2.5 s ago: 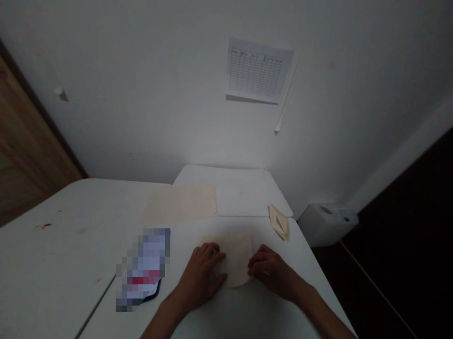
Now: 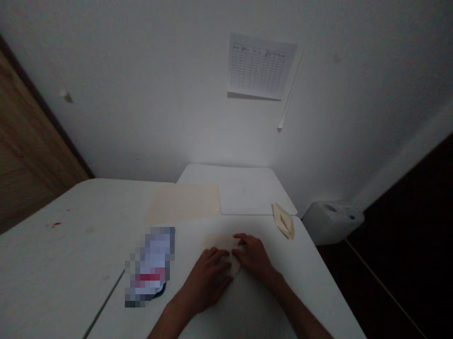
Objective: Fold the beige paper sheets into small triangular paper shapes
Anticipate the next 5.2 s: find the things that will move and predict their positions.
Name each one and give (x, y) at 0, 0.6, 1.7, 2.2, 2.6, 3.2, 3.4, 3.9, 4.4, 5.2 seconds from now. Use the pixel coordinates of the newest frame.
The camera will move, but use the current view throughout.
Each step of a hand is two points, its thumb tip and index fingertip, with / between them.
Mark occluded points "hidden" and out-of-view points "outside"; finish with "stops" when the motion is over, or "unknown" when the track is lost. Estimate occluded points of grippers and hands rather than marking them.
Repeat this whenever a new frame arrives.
left hand: (228, 278)/(233, 272) (228, 279)/(232, 272) (229, 281)/(231, 270) (227, 283)/(231, 271) (226, 283)/(230, 270) (227, 280)/(233, 272) (227, 280)/(232, 273) (227, 280)/(232, 274) (228, 280)/(233, 272) (226, 266)/(230, 273)
right hand: (237, 251)/(234, 237) (235, 250)/(232, 238) (244, 286)/(232, 285) (243, 283)/(235, 275) (253, 260)/(249, 255) (248, 257)/(242, 250) (239, 264)/(232, 254) (251, 258)/(247, 248) (246, 273)/(235, 265) (251, 249)/(250, 249)

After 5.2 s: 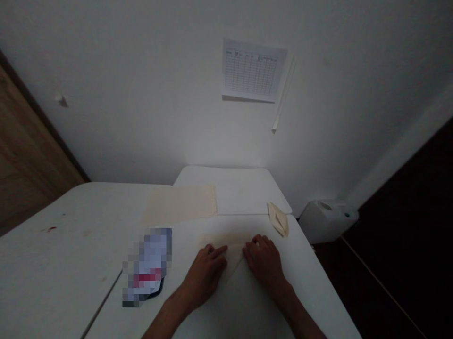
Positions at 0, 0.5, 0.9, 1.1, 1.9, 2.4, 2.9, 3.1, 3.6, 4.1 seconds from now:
left hand: (221, 265)/(225, 271) (221, 260)/(227, 257) (220, 260)/(225, 258) (220, 261)/(226, 258) (219, 256)/(226, 255) (218, 246)/(222, 251) (217, 247)/(225, 235) (217, 248)/(226, 242) (222, 253)/(227, 236) (222, 250)/(225, 237)
right hand: (246, 247)/(246, 248) (236, 251)/(225, 248) (232, 253)/(228, 251) (233, 253)/(228, 249) (233, 250)/(229, 250) (234, 247)/(233, 245) (233, 248)/(230, 238) (234, 248)/(229, 236) (234, 248)/(229, 232) (236, 239)/(234, 240)

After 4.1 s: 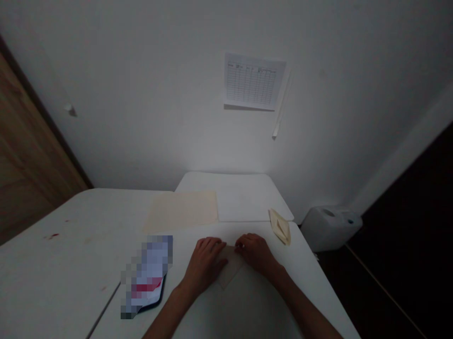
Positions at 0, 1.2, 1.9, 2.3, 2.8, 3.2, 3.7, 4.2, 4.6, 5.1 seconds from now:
left hand: (224, 259)/(227, 246) (218, 262)/(225, 259) (213, 266)/(228, 261) (214, 269)/(228, 263) (220, 267)/(227, 266) (220, 265)/(228, 260) (220, 265)/(228, 258) (220, 265)/(228, 258) (219, 267)/(228, 256) (213, 267)/(216, 258)
right hand: (238, 247)/(236, 248) (237, 258)/(233, 258) (235, 265)/(229, 264) (239, 267)/(231, 266) (233, 263)/(227, 260) (235, 265)/(224, 255) (246, 260)/(241, 252) (254, 256)/(251, 249) (236, 259)/(225, 255) (237, 262)/(226, 256)

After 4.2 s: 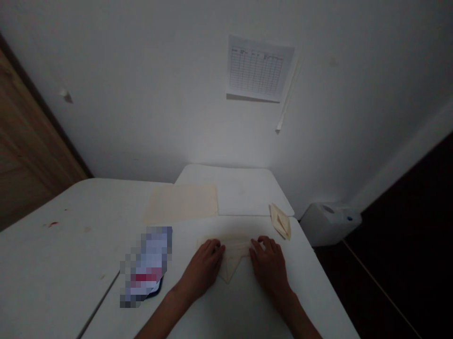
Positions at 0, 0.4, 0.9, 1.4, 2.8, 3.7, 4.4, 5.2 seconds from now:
left hand: (219, 257)/(227, 250) (217, 259)/(227, 248) (211, 258)/(214, 250) (202, 262)/(201, 252) (210, 282)/(208, 254) (206, 246)/(207, 243) (210, 253)/(210, 249) (204, 259)/(217, 254)
right hand: (253, 249)/(250, 242) (235, 252)/(223, 247) (235, 254)/(225, 248) (236, 254)/(225, 247) (237, 254)/(225, 247) (250, 239)/(245, 232) (237, 252)/(237, 244) (252, 251)/(242, 251)

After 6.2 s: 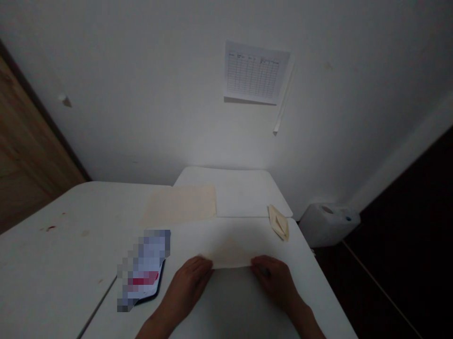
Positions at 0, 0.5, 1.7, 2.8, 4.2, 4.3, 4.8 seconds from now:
left hand: (211, 274)/(216, 268) (215, 254)/(217, 252) (215, 255)/(216, 261) (214, 279)/(229, 268) (215, 281)/(227, 262) (218, 281)/(230, 261) (219, 282)/(230, 262)
right hand: (255, 267)/(251, 266) (253, 255)/(253, 242) (238, 274)/(230, 267) (237, 275)/(229, 266) (237, 273)/(230, 267) (237, 274)/(230, 267) (243, 272)/(236, 265)

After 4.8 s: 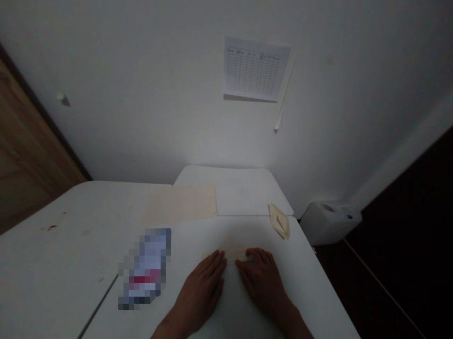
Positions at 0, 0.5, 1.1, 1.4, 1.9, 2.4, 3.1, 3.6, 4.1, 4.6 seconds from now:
beige paper sheet: (231, 253) (233, 254) (232, 254) (230, 253) (229, 254) (227, 251) (228, 250) (229, 253) (229, 256) (231, 271)
left hand: (220, 280)/(230, 261) (219, 281)/(230, 261) (220, 282)/(229, 261) (218, 281)/(225, 261) (208, 279)/(213, 264) (212, 261)/(215, 261) (210, 261)/(217, 249) (209, 262)/(213, 256) (210, 260)/(213, 256) (209, 272)/(217, 268)
right hand: (243, 270)/(236, 263) (266, 267)/(260, 262) (241, 276)/(235, 256) (243, 277)/(237, 256) (250, 269)/(244, 255) (244, 255)/(239, 242) (244, 253)/(239, 242) (244, 254)/(243, 252) (245, 257)/(244, 257) (252, 271)/(243, 271)

